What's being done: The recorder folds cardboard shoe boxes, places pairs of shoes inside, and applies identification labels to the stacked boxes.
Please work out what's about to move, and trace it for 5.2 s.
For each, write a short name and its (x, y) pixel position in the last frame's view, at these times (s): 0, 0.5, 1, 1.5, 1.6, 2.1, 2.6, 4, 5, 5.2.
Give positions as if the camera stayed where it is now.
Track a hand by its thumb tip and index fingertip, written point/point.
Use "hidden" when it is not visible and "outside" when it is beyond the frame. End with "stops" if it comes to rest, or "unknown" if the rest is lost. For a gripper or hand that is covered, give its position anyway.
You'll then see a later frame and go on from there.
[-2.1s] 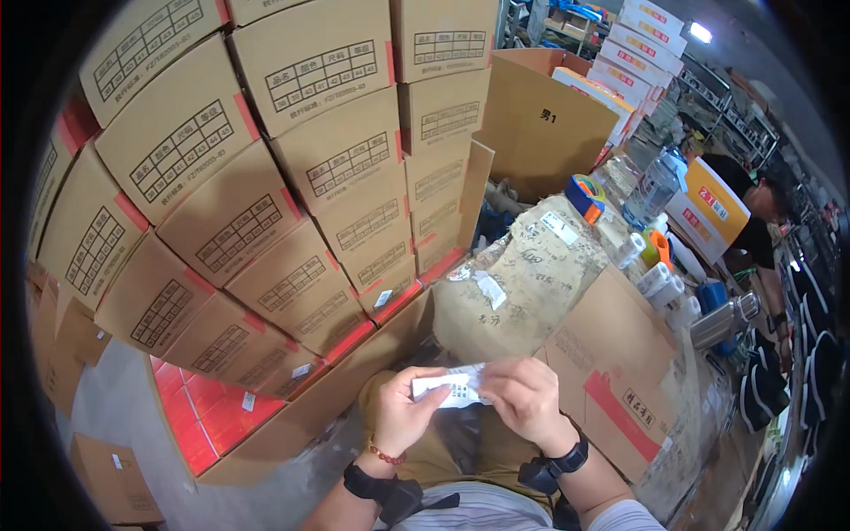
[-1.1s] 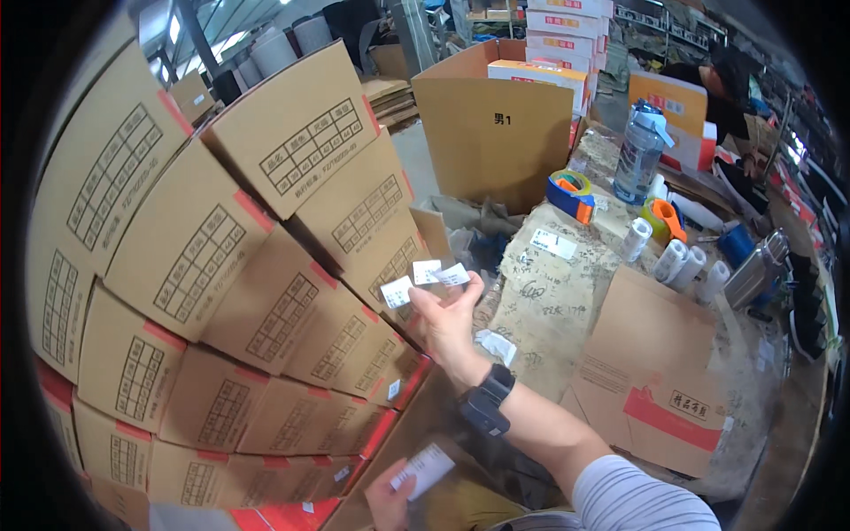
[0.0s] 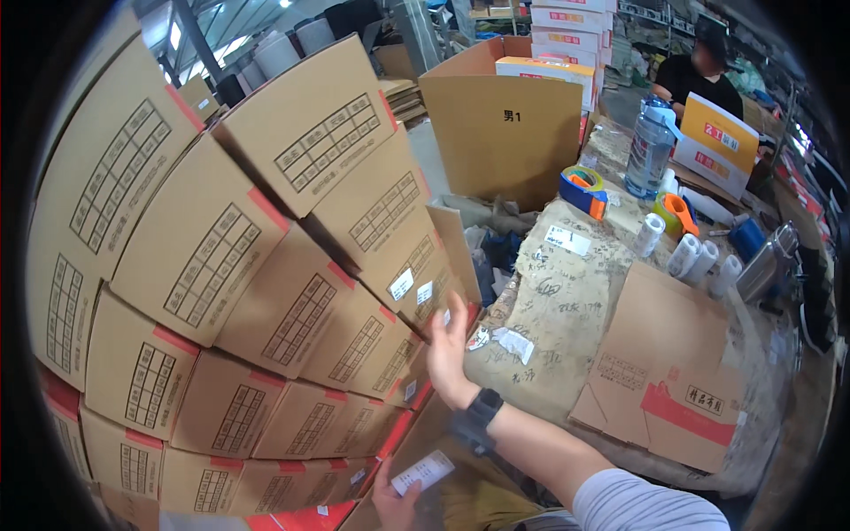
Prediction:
white label roll: (422, 474) (423, 443) (460, 454) (478, 453) (478, 468) (461, 455) (445, 449) (473, 489) (681, 244) (673, 244)
left hand: (420, 480)/(400, 457) (426, 462)/(370, 424) (456, 461)/(428, 430) (492, 478)/(422, 435) (480, 480)/(431, 429) (457, 454)/(451, 439) (435, 451)/(433, 429) (454, 492)/(454, 476) (558, 455)/(544, 427) (551, 459)/(547, 436)
right hand: (443, 314)/(462, 295) (453, 424)/(432, 397) (477, 470)/(472, 419) (502, 433)/(487, 428) (501, 450)/(487, 428) (500, 450)/(497, 444) (465, 440)/(441, 424) (460, 257)/(441, 282) (680, 254)/(685, 250) (678, 251)/(683, 240)

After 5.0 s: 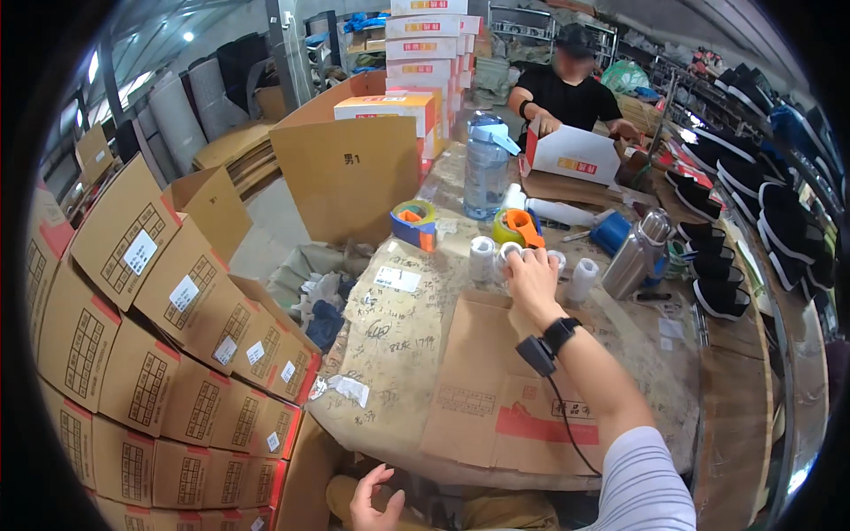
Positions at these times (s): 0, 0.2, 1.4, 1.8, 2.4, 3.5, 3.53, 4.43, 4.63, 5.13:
white label roll: (533, 265) (529, 265) (507, 288) (363, 475) (353, 500) (341, 498) (337, 500) (312, 509) (307, 515) (305, 520)
left hand: (402, 491)/(381, 466) (398, 495)/(387, 474) (414, 505)/(408, 485) (339, 477)/(350, 455) (316, 495)/(335, 480) (324, 503)/(323, 493) (323, 503)/(322, 493) (304, 519)/(291, 504) (307, 530)/(289, 513) (297, 524)/(289, 519)
right hand: (508, 272)/(514, 266) (507, 269)/(511, 256) (512, 330)/(519, 330) (412, 506)/(416, 494) (349, 494)/(341, 488) (347, 492)/(342, 488) (345, 495)/(340, 490) (266, 443)/(277, 402) (263, 409)/(279, 379) (199, 406)/(203, 387)

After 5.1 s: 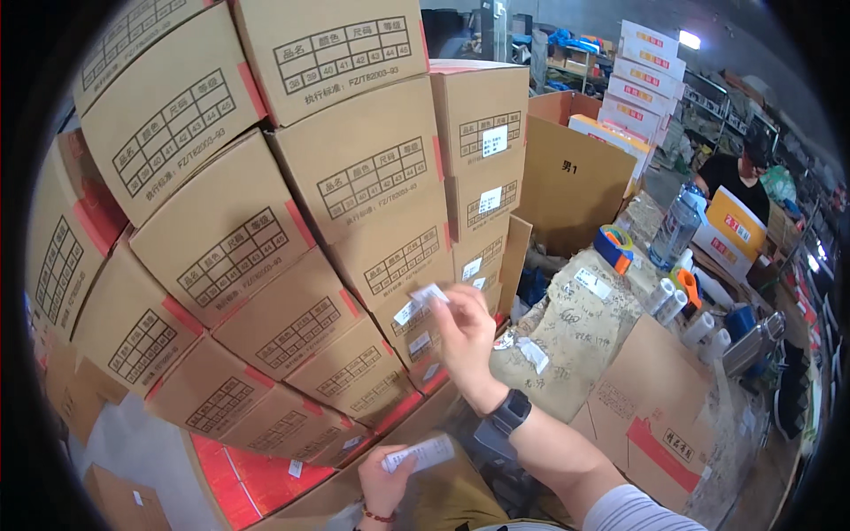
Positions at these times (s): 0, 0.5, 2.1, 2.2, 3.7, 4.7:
white label roll: (417, 455) (383, 432) (400, 368) (405, 374) (413, 416) (694, 311)
left hand: (413, 456)/(406, 448) (382, 440)/(366, 429) (393, 400)/(379, 363) (399, 404)/(386, 368) (396, 438)/(387, 422) (553, 427)/(547, 405)
right hand: (426, 303)/(437, 288) (402, 392)/(391, 368) (407, 320)/(393, 302) (409, 283)/(416, 249) (376, 187)/(379, 183) (686, 318)/(691, 316)

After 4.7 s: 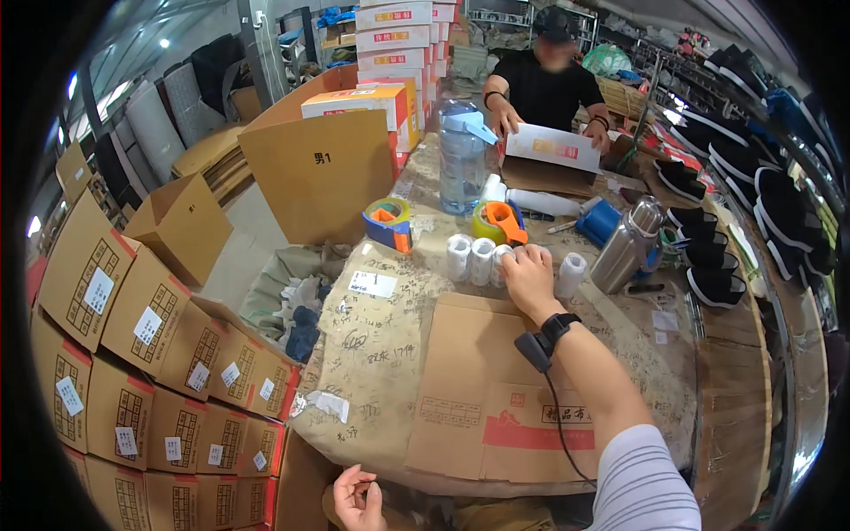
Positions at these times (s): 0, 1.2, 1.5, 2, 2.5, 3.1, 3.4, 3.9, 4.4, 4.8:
white label roll: (538, 267) (358, 505) (350, 508) (326, 525) (308, 528) outside outside outside outside outside
left hand: (374, 486)/(355, 466) outside/(285, 498) outside/(300, 506) outside outside outside outside outside outside outside
right hand: (505, 270)/(510, 265) (358, 516)/(351, 510) (338, 526)/(330, 516) outside outside outside (207, 518)/(198, 487) (233, 499)/(244, 470) (273, 506)/(269, 495) (268, 500)/(274, 486)

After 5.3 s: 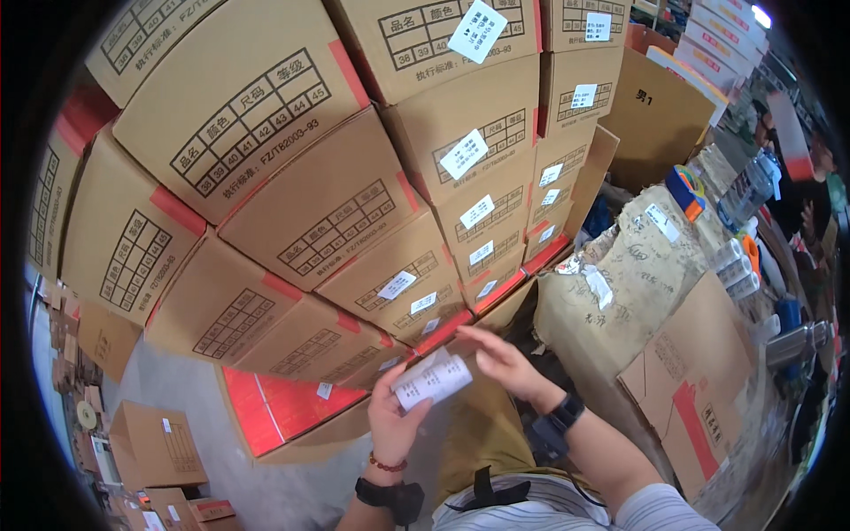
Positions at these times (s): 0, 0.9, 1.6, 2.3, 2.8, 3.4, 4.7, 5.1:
white label roll: (433, 381) (535, 387) (485, 371) (464, 412) (404, 402) (132, 374) (281, 397) (362, 427)
left hand: (434, 401)/(408, 366) (512, 396)/(504, 366) (473, 375)/(472, 358) (460, 419)/(442, 379) (412, 400)/(394, 361) (243, 367)/(174, 318) (288, 387)/(306, 331) (372, 402)/(370, 363)
right hand: (474, 358)/(464, 326) (550, 380)/(545, 359) (514, 402)/(502, 384) (370, 182)/(381, 167) outside (218, 324)/(172, 238) unknown

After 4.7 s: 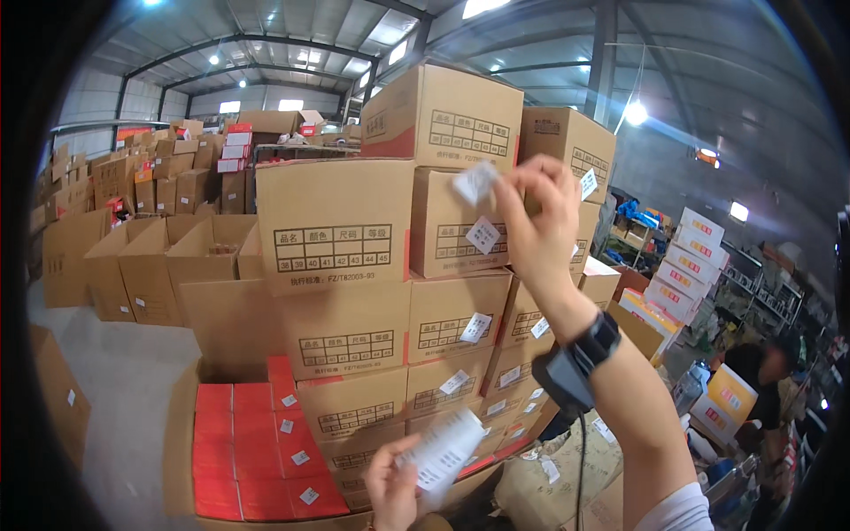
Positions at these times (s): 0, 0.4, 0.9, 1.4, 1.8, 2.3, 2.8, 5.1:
white label roll: (440, 454) (467, 476) (475, 460) (527, 477) (596, 513) (686, 472) stops
white label roll: (695, 487) (695, 487) (695, 487) (695, 487) (695, 487) (695, 487) (695, 487) (528, 527)
strip of label backing paper: hidden hidden (497, 501) (576, 506) outside (674, 497) (599, 497) hidden
white printed label: (475, 182) (496, 146) (496, 152) (496, 152) hidden hidden hidden hidden
left hand: (404, 462)/(410, 438) (447, 483)/(446, 464) (450, 474)/(450, 453) (516, 483)/(525, 470) (588, 513)/(581, 497) (585, 524)/(581, 514) (584, 512)/(587, 507) (555, 527)/(536, 492)
right hand: (497, 193)/(503, 188) (498, 164)/(522, 132) (527, 464)/(502, 436) (570, 521)/(580, 517) (614, 516)/(617, 510) (684, 476)/(688, 473) (604, 507)/(603, 495) (564, 530)/(563, 521)

